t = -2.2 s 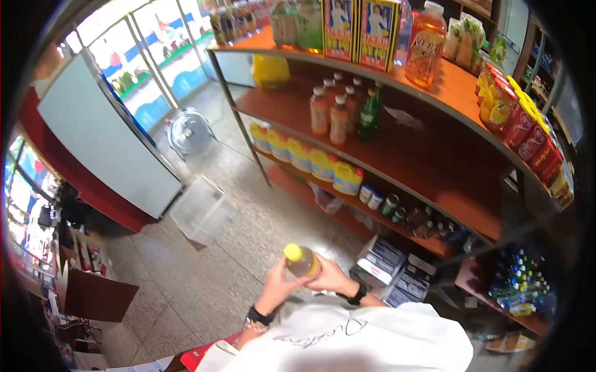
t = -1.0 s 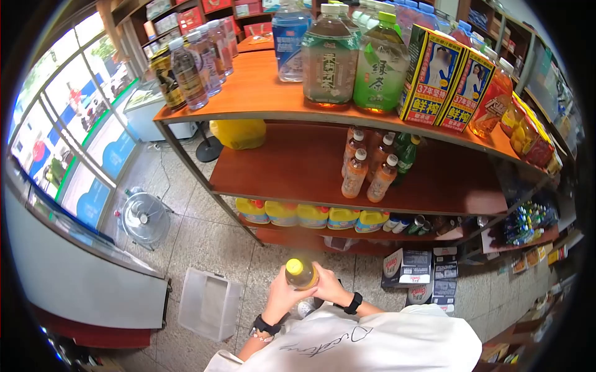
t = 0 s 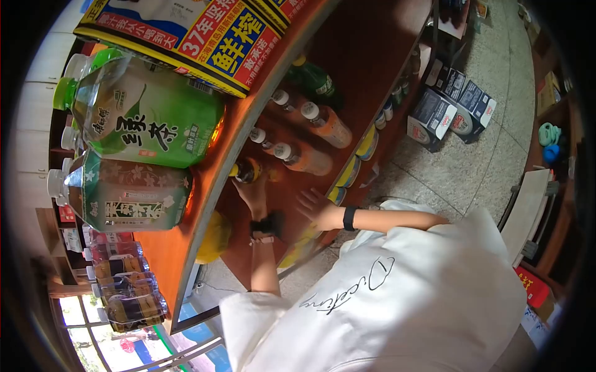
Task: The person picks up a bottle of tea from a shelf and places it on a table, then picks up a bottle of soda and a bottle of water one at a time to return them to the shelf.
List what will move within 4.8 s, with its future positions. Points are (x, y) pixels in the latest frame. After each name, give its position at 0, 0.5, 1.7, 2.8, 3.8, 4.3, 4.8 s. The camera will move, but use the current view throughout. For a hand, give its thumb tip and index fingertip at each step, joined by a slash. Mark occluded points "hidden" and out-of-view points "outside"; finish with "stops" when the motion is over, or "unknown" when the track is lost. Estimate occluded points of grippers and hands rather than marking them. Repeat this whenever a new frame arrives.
brown tea bottle with yellow cap: (246, 170) (249, 172) (262, 169) hidden hidden hidden hidden
left hand: (262, 169)/(243, 166) (248, 150)/(246, 144) (483, 236)/(483, 224) (550, 119)/(551, 119) unknown
right hand: (315, 227)/(296, 205) (322, 220)/(301, 208) (485, 232)/(488, 221) (555, 133)/(554, 133) unknown

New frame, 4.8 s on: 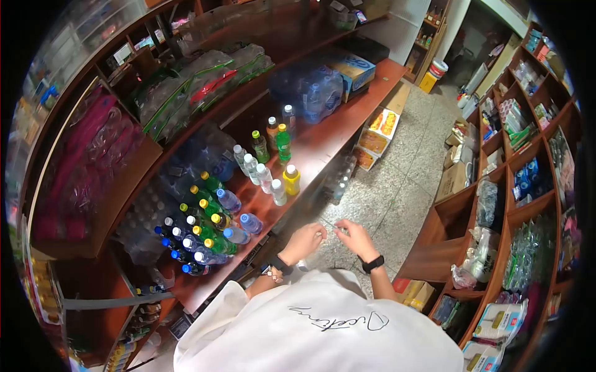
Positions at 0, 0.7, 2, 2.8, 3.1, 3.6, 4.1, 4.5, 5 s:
orange drink bottle with white cap: (273, 133) (273, 133) (275, 129) (318, 172) (317, 234) (339, 338) outside outside outside
left hand: (322, 237)/(322, 236) (304, 165)/(294, 156) (278, 154)/(276, 153) (329, 172)/(309, 169) (330, 226)/(305, 237) (360, 327)/(339, 339) outside outside outside
right hand: (337, 232)/(338, 226) (289, 134)/(290, 123) (270, 124)/(269, 119) (319, 163)/(311, 157) (330, 233)/(307, 232) (362, 338)/(334, 347) outside outside outside

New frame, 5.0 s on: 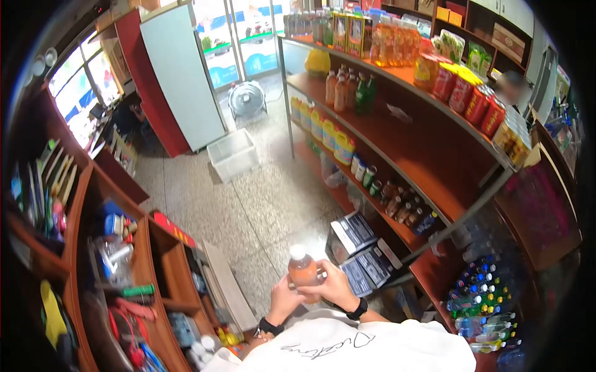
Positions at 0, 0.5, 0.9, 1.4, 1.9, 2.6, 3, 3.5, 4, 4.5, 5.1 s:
orange drink bottle with white cap: (303, 272) (263, 188) (279, 131) (290, 103) (312, 77) (333, 83) (334, 80) (334, 80) hidden hidden hidden
left hand: (312, 291)/(300, 275) (270, 209)/(264, 199) (281, 144)/(280, 138) (291, 114)/(290, 111) (312, 83)/(313, 79) (334, 85)/(334, 82) (312, 115)/(314, 111) (265, 187)/(268, 193) (258, 232)/(255, 235) (300, 307)/(299, 311) (379, 344)/(381, 345)
right hand: (300, 289)/(313, 266) (264, 200)/(275, 188) (285, 139)/(288, 135) (293, 108)/(298, 105) (304, 86)/(312, 83) (307, 110)/(313, 112) (291, 155)/(296, 161) (256, 205)/(260, 211) (247, 263)/(250, 265) (293, 326)/(294, 328) outside

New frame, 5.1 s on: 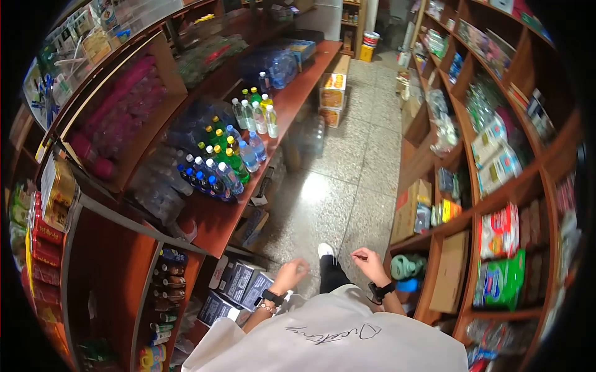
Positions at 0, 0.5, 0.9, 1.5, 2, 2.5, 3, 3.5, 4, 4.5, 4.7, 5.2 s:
yellow drink bottle with white cap: (266, 106) (266, 106) (266, 106) (266, 106) (266, 106) (269, 107) (292, 115) (322, 147) (379, 198) (354, 287) (335, 320) outside
left hand: (306, 270)/(306, 267) (320, 183)/(320, 183) (284, 159)/(286, 160) (256, 129)/(251, 127) (272, 100)/(271, 103) (277, 94)/(261, 100) (294, 105)/(281, 109) (339, 136)/(327, 150) (379, 174)/(378, 193) (365, 258)/(356, 278) (348, 292)/(337, 313) (305, 361)/outside
right hand: (354, 258)/(353, 255) (345, 168)/(344, 167) (302, 142)/(301, 142) (255, 116)/(254, 117) (274, 92)/(270, 90) (269, 104)/(263, 100) (296, 112)/(286, 111) (335, 132)/(317, 134) (393, 171)/(378, 192) (374, 270)/(354, 285) (354, 308)/(331, 321) outside

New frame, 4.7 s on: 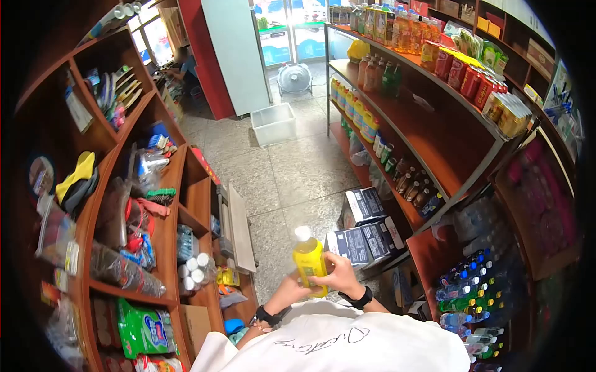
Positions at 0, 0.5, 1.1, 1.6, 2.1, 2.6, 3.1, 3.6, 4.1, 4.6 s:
yellow drink bottle with white cap: (310, 263) (304, 204) (292, 143) (327, 111) (363, 92) (378, 85) stops
left hand: (318, 290)/(312, 270) (302, 218)/(299, 199) (284, 149)/(285, 138) (316, 109)/(320, 104) (350, 92)/(355, 85) (365, 88)/(372, 81) (362, 90)/(371, 88) (341, 119)/(345, 120) (292, 155)/(293, 157) (291, 210)/(292, 212)
right hand: (309, 280)/(317, 260) (297, 206)/(307, 193) (283, 141)/(296, 133) (321, 109)/(332, 104) (355, 86)/(367, 87) (371, 79)/(383, 80) (373, 86)/(386, 87) (337, 124)/(343, 129) (285, 160)/(285, 169) (283, 213)/(284, 223)

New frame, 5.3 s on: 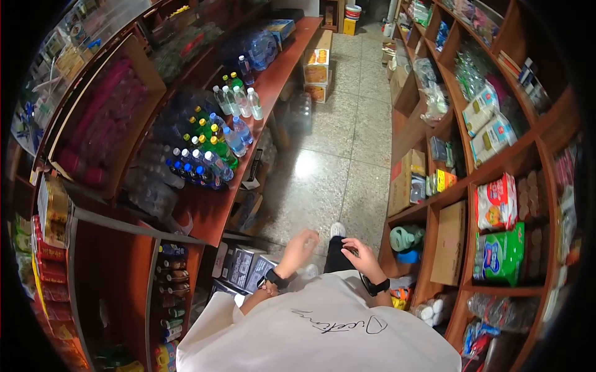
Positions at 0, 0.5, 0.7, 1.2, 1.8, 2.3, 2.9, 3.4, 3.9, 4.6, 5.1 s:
green Sprite bottle with yellow cap: (237, 86) (237, 86) (237, 86) (237, 86) (237, 86) (237, 86) (251, 83) (278, 95) (296, 127) (291, 248) (286, 326)
left hand: (316, 244)/(317, 243) (344, 144)/(344, 144) (339, 130)/(339, 130) (313, 86)/(314, 86) (276, 65)/(274, 65) (251, 69)/(252, 68) (256, 77)/(244, 83) (280, 82)/(271, 95) (309, 107)/(305, 126) (298, 217)/(298, 238) (289, 307)/(290, 323)
right hand: (344, 251)/(345, 242) (361, 143)/(360, 138) (358, 127)/(356, 123) (329, 91)/(327, 89) (274, 61)/(271, 61) (249, 75)/(242, 75) (256, 82)/(245, 83) (285, 88)/(272, 96) (303, 112)/(289, 125) (300, 226)/(286, 246) (270, 338)/(272, 338)

